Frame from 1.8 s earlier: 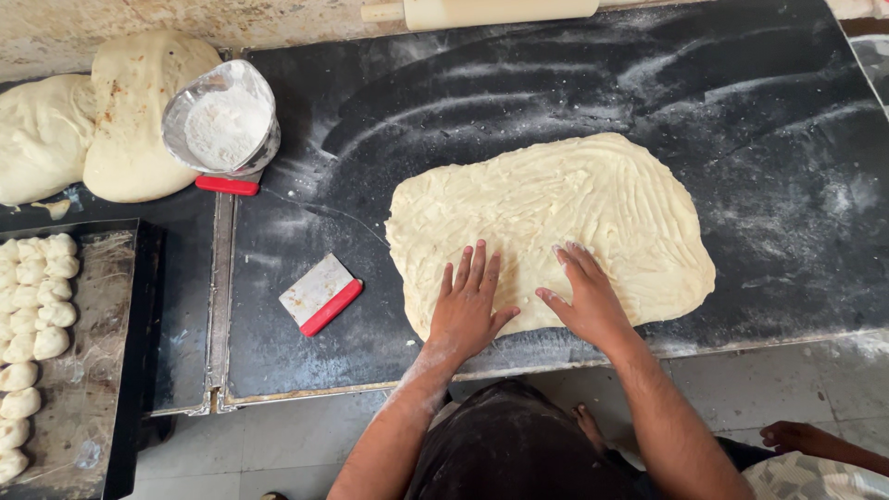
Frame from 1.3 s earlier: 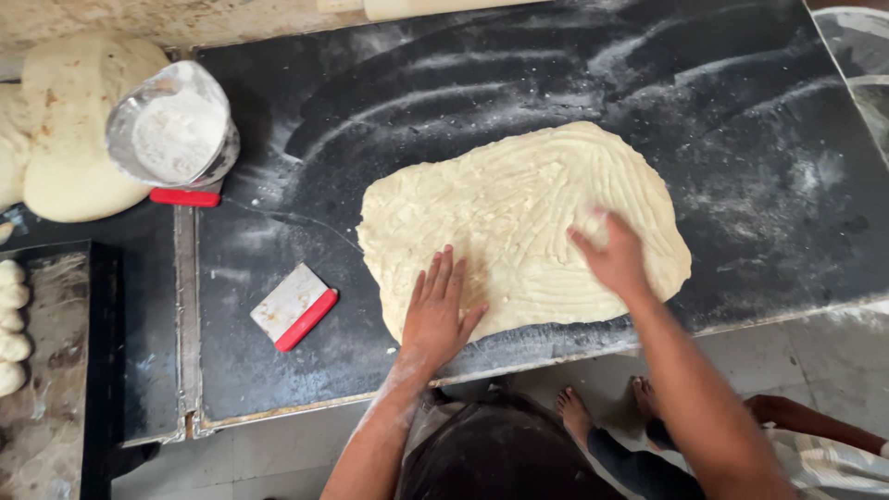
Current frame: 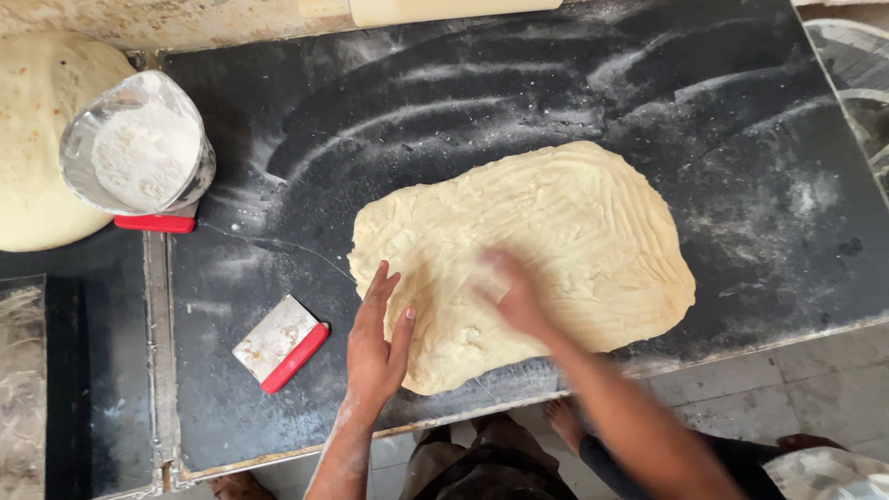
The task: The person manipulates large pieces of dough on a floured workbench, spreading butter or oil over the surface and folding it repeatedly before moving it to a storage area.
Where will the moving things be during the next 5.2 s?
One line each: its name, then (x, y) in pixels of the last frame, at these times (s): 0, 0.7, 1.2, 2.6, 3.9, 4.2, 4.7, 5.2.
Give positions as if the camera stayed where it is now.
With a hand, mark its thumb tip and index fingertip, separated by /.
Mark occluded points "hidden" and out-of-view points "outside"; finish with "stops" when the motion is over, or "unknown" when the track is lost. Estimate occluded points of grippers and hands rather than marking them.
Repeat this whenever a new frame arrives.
buttered dough sheet: (522, 261) (522, 261) (522, 261) (522, 261) (522, 261) (539, 247) (557, 234) (472, 266)
left hand: (410, 311)/(396, 278) (326, 326)/(301, 289) (321, 342)/(306, 309) (315, 338)/(307, 304) (748, 342)/(751, 298) (720, 285)/(721, 261) (705, 269)/(716, 246) (458, 371)/(406, 384)
right hand: (477, 293)/(486, 265) (440, 191)/(463, 171) (359, 274)/(367, 257) (376, 436)/(390, 361) (649, 158)/(660, 129) (608, 157)/(617, 124) (638, 158)/(623, 137) (403, 177)/(382, 150)

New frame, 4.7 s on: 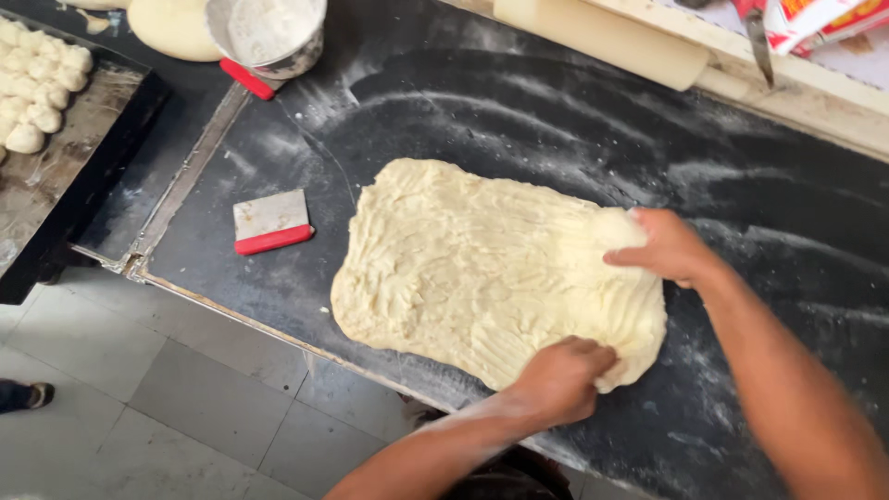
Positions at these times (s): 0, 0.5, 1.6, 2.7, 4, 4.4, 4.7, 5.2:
buttered dough sheet: (497, 275) (419, 260) (398, 247) outside outside outside outside outside
left hand: (587, 382)/(609, 367) (332, 316)/(283, 291) (411, 302)/(407, 276) outside outside outside outside outside
right hand: (608, 258)/(612, 235) (401, 145)/(403, 118) (363, 232)/(341, 208) outside outside outside outside outside

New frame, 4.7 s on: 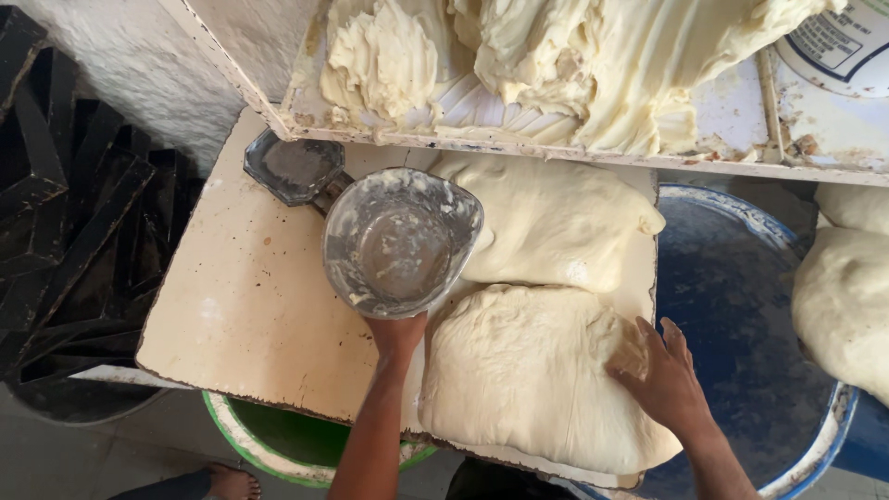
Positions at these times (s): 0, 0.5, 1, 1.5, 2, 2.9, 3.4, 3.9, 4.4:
smooth folded dough slab: (549, 222) (549, 222) (549, 222) (512, 254) (513, 254) (559, 315) outside outside outside
weighing scale with metal bowl: (381, 229) (272, 275) (284, 268) (284, 268) (284, 268) (284, 268) hidden hidden hidden
left hand: (427, 289)/(411, 269) (343, 329)/(315, 310) (468, 326)/(452, 303) (432, 220)/(404, 211) (454, 206)/(445, 215) (463, 333)/(498, 316) (712, 479)/(768, 465) outside unknown
right hand: (609, 372)/(644, 320) (596, 286)/(616, 251) (620, 217)/(641, 211) (587, 227)/(632, 218) (566, 231)/(577, 232) (637, 299)/(597, 282) outside/(810, 459) outside outside

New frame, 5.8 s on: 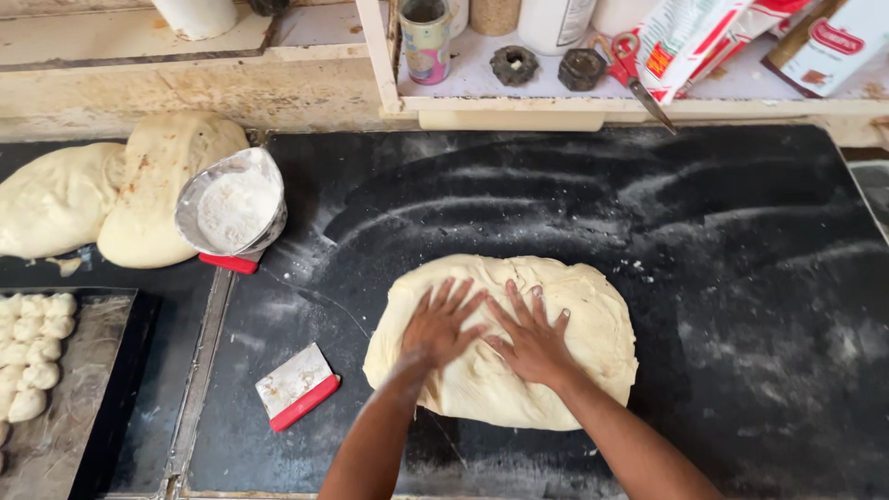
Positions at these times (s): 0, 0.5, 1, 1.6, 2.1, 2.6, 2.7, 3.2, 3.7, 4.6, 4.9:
smooth folded dough slab: (503, 340) (520, 327) (504, 324) (496, 331) (502, 338) (500, 340) (499, 345) (451, 358) (454, 351) (473, 344) (451, 350)
red-handled dough scraper: (297, 387) (297, 387) (297, 387) (297, 387) (250, 379) (211, 403) stops
left hand: (488, 329)/(484, 291) (417, 316)/(410, 298) (390, 342)/(365, 336) (376, 369)/(350, 359) (278, 387)/(259, 381) (423, 353)/(382, 341) (424, 354)/(404, 341) (317, 392)/(301, 386) (436, 432)/(414, 381) (416, 419)/(399, 377) (362, 388)/(369, 367)
right hand: (486, 345)/(488, 304) (457, 323)/(452, 288) (405, 319)/(403, 290) (392, 368)/(386, 340) (416, 282)/(413, 258) (425, 324)/(398, 302) (433, 322)/(406, 311) (346, 294)/(309, 262) (362, 329)/(356, 312) (365, 324)/(365, 299) (416, 401)/(418, 364)

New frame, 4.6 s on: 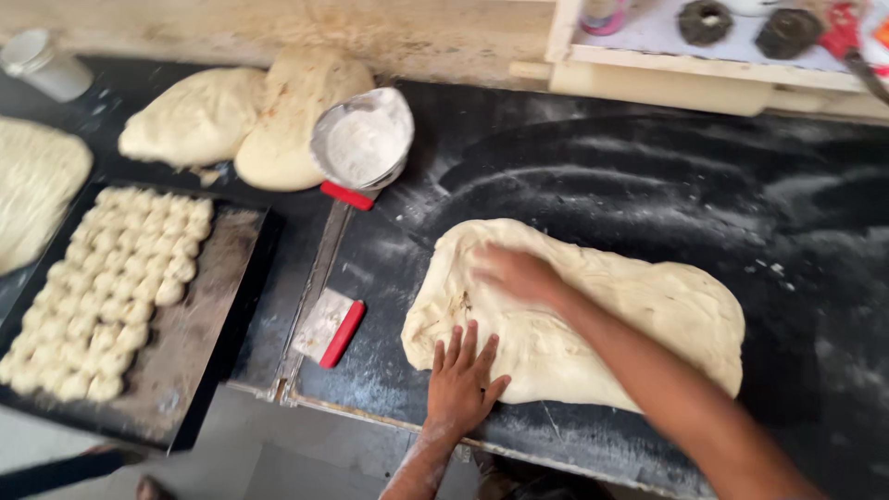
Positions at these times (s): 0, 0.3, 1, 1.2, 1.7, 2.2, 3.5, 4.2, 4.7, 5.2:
smooth folded dough slab: (572, 319) (549, 321) (544, 327) (544, 326) (587, 319) (603, 307) (604, 310) (584, 320) (582, 317) (580, 314)
left hand: (505, 380)/(493, 338) (457, 342)/(463, 324) (614, 316)/(609, 259) (606, 312)/(595, 282) (705, 323)/(719, 280) (717, 318)/(750, 297) (552, 383)/(567, 330) (406, 322)/(392, 314) (435, 361)/(425, 342) (510, 339)/(521, 313)
right hand: (468, 282)/(466, 258) (511, 363)/(511, 330) (605, 401)/(635, 364) (624, 423)/(639, 380) (763, 438)/(776, 425) (706, 361)/(725, 353) (651, 269)/(661, 261) (462, 293)/(465, 258) (409, 268)/(411, 243) (510, 372)/(521, 341)

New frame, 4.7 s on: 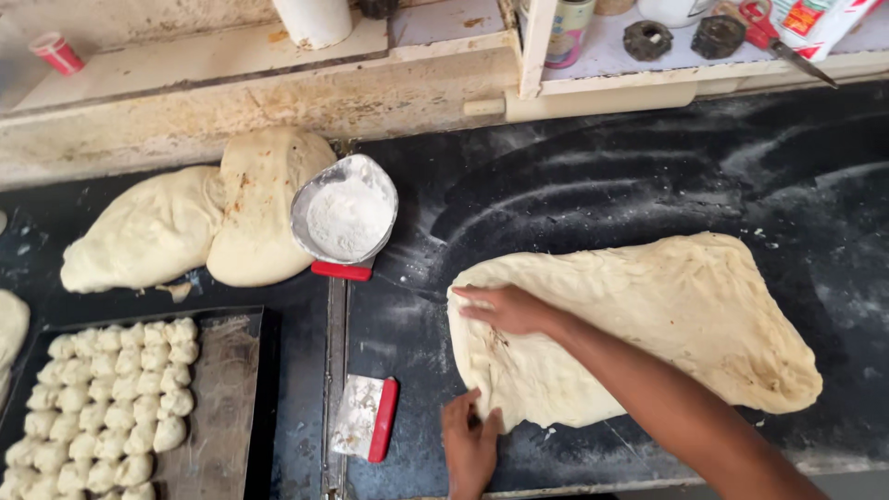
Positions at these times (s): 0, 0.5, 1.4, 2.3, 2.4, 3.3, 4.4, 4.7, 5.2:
left hand: (495, 414)/(478, 396) (576, 373)/(578, 343) (639, 435)/(644, 390) outside outside unknown
right hand: (451, 324)/(439, 296) (580, 405)/(575, 369) (782, 410)/(792, 376) outside outside unknown

